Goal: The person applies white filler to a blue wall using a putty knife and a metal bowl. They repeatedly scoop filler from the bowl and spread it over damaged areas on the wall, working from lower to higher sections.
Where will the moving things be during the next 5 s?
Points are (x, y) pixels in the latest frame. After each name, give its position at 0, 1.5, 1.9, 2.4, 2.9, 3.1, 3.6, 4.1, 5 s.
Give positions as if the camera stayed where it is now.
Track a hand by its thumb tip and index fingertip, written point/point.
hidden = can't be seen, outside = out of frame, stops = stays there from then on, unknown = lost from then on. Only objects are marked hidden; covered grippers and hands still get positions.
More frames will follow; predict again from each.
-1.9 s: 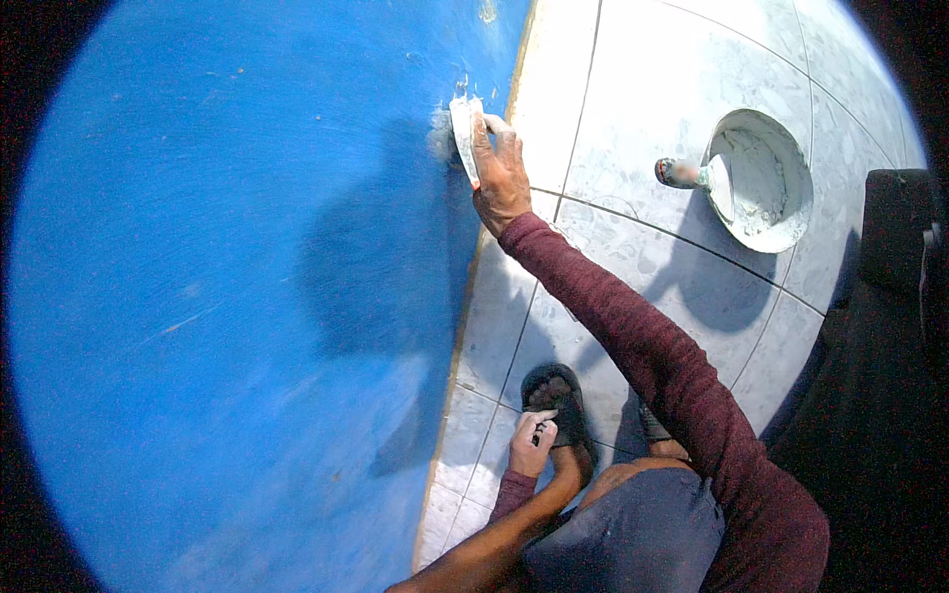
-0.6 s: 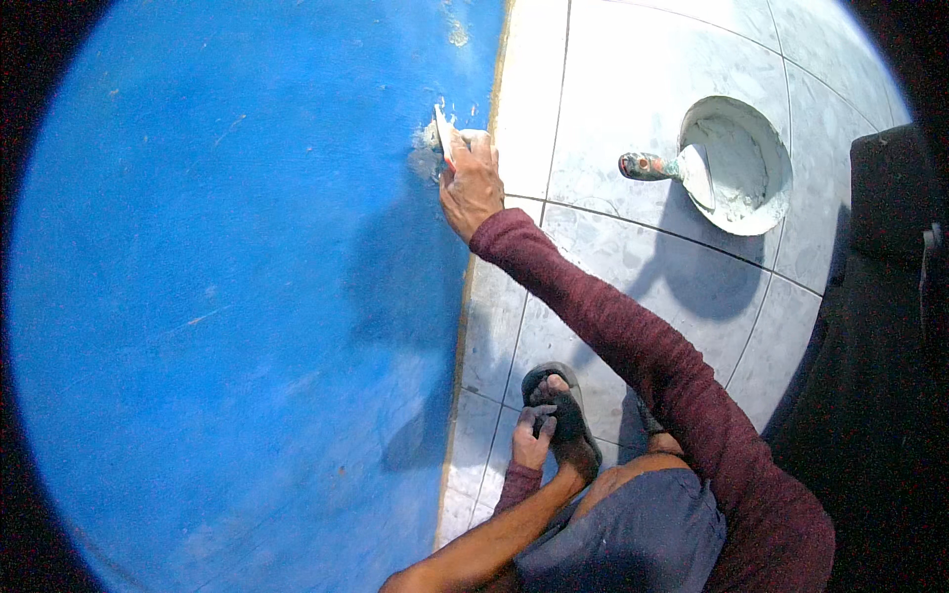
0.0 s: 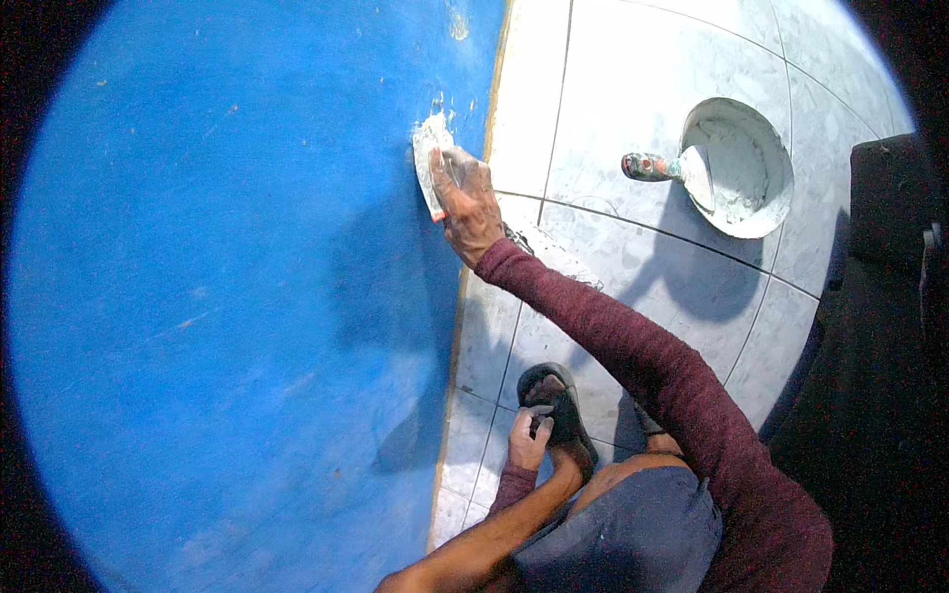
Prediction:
flat metal scraper with red grip edge: (430, 175) (477, 123) (499, 141) (476, 158) (452, 73) (464, 80) (444, 82) (761, 182) (708, 105)
putty knife with colorful patterned handle: (672, 169) (672, 169) (672, 169) (672, 169) (672, 169) (672, 169) (672, 169) (672, 169) (604, 77)
round metal bowl of white filler: (737, 168) (737, 168) (737, 168) (737, 168) (737, 168) (737, 168) (737, 168) (737, 168) (663, 55)
left hand: (549, 418)/(548, 408) (552, 419)/(553, 409) (550, 421)/(550, 410) (548, 419)/(548, 409) (548, 420)/(548, 411) (544, 419)/(544, 408) (549, 418)/(548, 403) (565, 354)/(569, 339) (549, 188)/(546, 151)
right hand: (446, 199)/(434, 149) (486, 151)/(485, 112) (502, 170)/(500, 144) (484, 176)/(470, 149) (468, 106)/(460, 70) (469, 103)/(465, 70) (460, 114)/(448, 79) (764, 206)/(758, 189) (719, 102)/(711, 98)

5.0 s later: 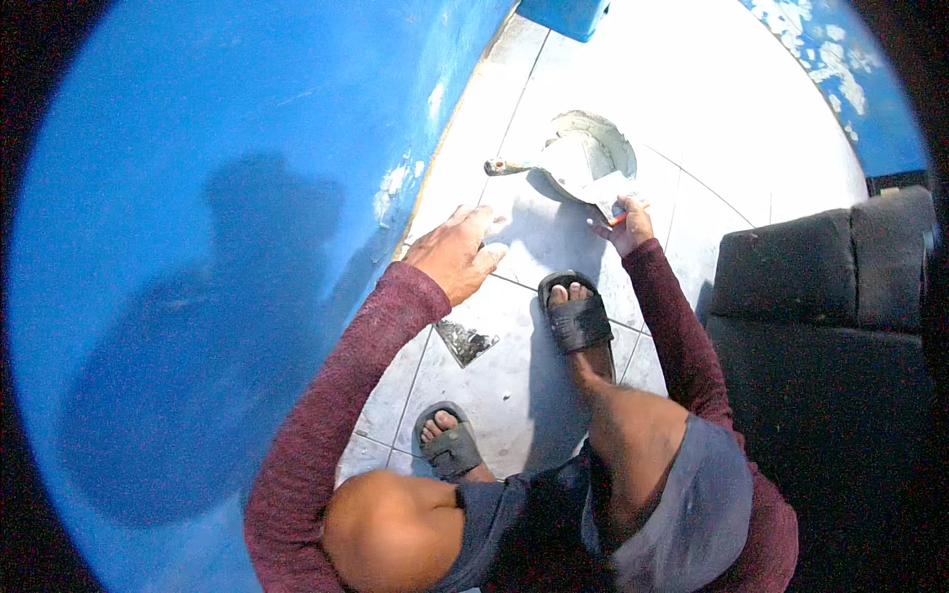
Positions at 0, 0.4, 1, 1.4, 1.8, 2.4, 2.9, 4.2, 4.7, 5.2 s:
flat metal scraper with red grip edge: (608, 199) (618, 206) (590, 151) (587, 208) (587, 200) (603, 184) (635, 166) (420, 131) (458, 130) (439, 163)
putty knife with colorful patterned handle: (531, 165) (549, 167) (542, 139) (542, 149) (549, 150) (548, 126) (578, 174) (622, 171) stops
round metal bowl of white filler: (587, 157) (592, 158) (634, 134) stops
left hand: (498, 253)/(495, 222) (525, 197)/(523, 158) (542, 166)/(525, 145) (549, 175)/(532, 157) (555, 179)/(540, 161) (547, 158)/(532, 143) (569, 195)/(550, 186) (415, 396)/(418, 363) (427, 416)/(430, 390) (427, 416)/(432, 388)
right hand: (619, 198)/(611, 193) (619, 206)/(613, 204) (609, 161)/(595, 144) (606, 213)/(590, 196) (603, 210)/(592, 188) (615, 197)/(600, 186) (652, 165)/(633, 158) (415, 177)/(426, 117) (466, 132)/(458, 129) (449, 156)/(444, 160)

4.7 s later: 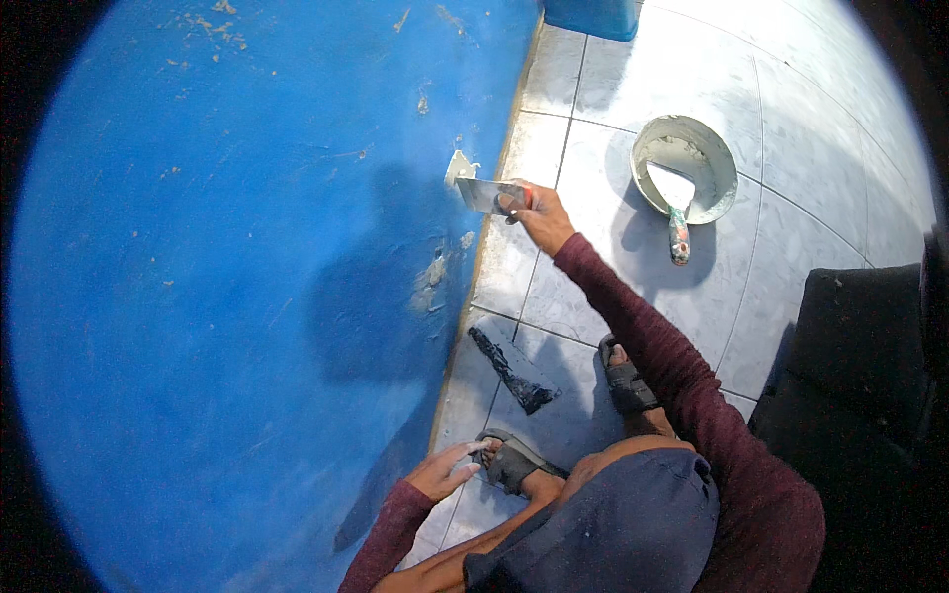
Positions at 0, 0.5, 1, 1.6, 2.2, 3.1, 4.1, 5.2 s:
flat metal scraper with red grip edge: (492, 197) (491, 223) (585, 222) (519, 219) (528, 228) (649, 178) (493, 175) (457, 205)
right hand: (499, 200)/(495, 194) (498, 215)/(498, 216) (591, 222)/(587, 208) (524, 216)/(535, 207) (530, 219)/(530, 212) (669, 197)/(671, 180) (493, 171)/(488, 179) (468, 234)/(458, 189)

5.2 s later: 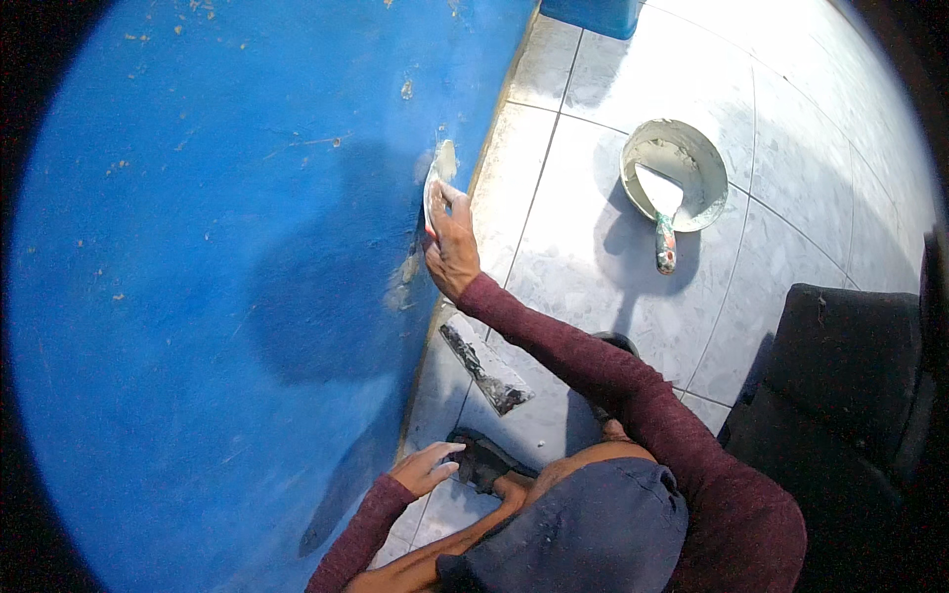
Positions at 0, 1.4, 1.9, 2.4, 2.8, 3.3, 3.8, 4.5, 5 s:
flat metal scraper with red grip edge: (434, 199) (438, 152) (463, 136) (426, 113) (425, 183) (407, 186) (389, 225) (477, 139) outside
right hand: (444, 230)/(436, 183) (446, 186)/(438, 144) (463, 152)/(456, 123) (443, 142)/(431, 95) (439, 193)/(425, 152) (418, 204)/(399, 151) (396, 247)/(386, 185) (482, 159)/(471, 118) (462, 10)/outside

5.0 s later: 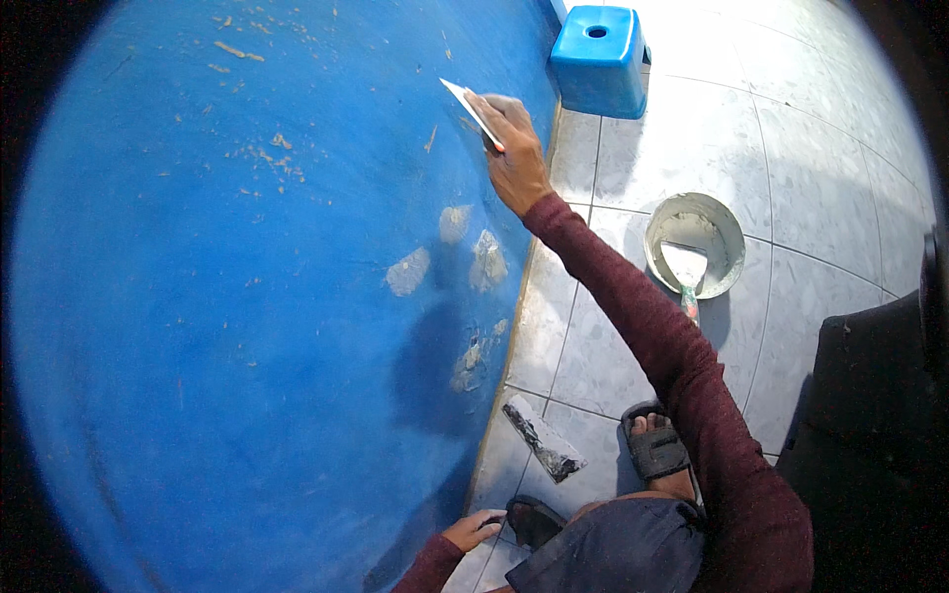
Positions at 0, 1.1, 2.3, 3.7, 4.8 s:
flat metal scraper with red grip edge: (473, 113) (455, 175) (470, 172) (457, 164) (456, 211)
right hand: (487, 137)/(472, 94) (484, 182)/(458, 150) (489, 193)/(472, 158) (474, 188)/(447, 152) (469, 233)/(451, 190)

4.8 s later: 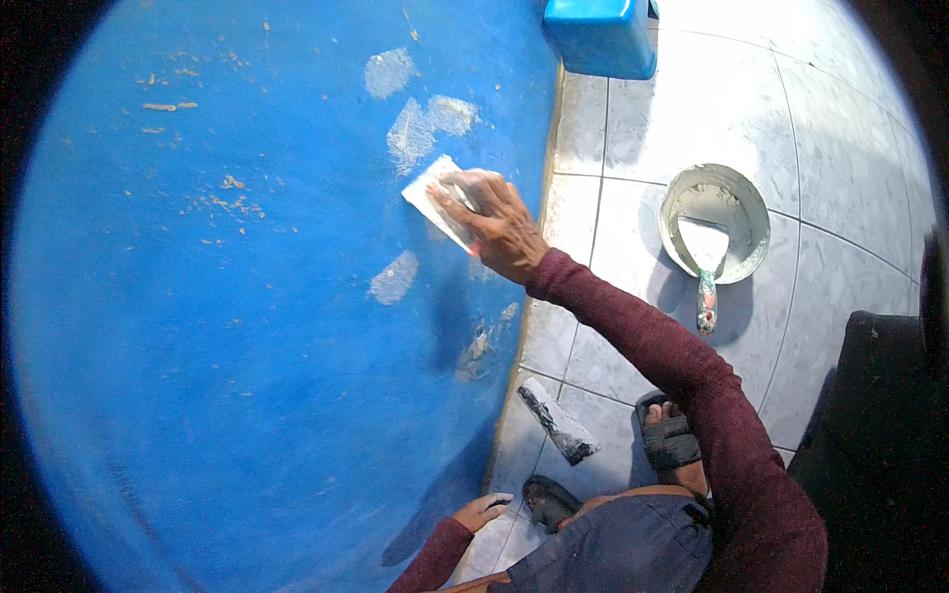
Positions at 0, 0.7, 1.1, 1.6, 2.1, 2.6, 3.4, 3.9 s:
flat metal scraper with red grip edge: (445, 203) (541, 232) (497, 262) (538, 262) (478, 277) (522, 236) (512, 229) (532, 208)
right hand: (463, 223)/(434, 183) (547, 244)/(533, 216) (509, 285)/(505, 242) (531, 283)/(530, 271) (485, 303)/(482, 257) (525, 261)/(522, 223) (525, 253)/(517, 212) (531, 229)/(528, 205)

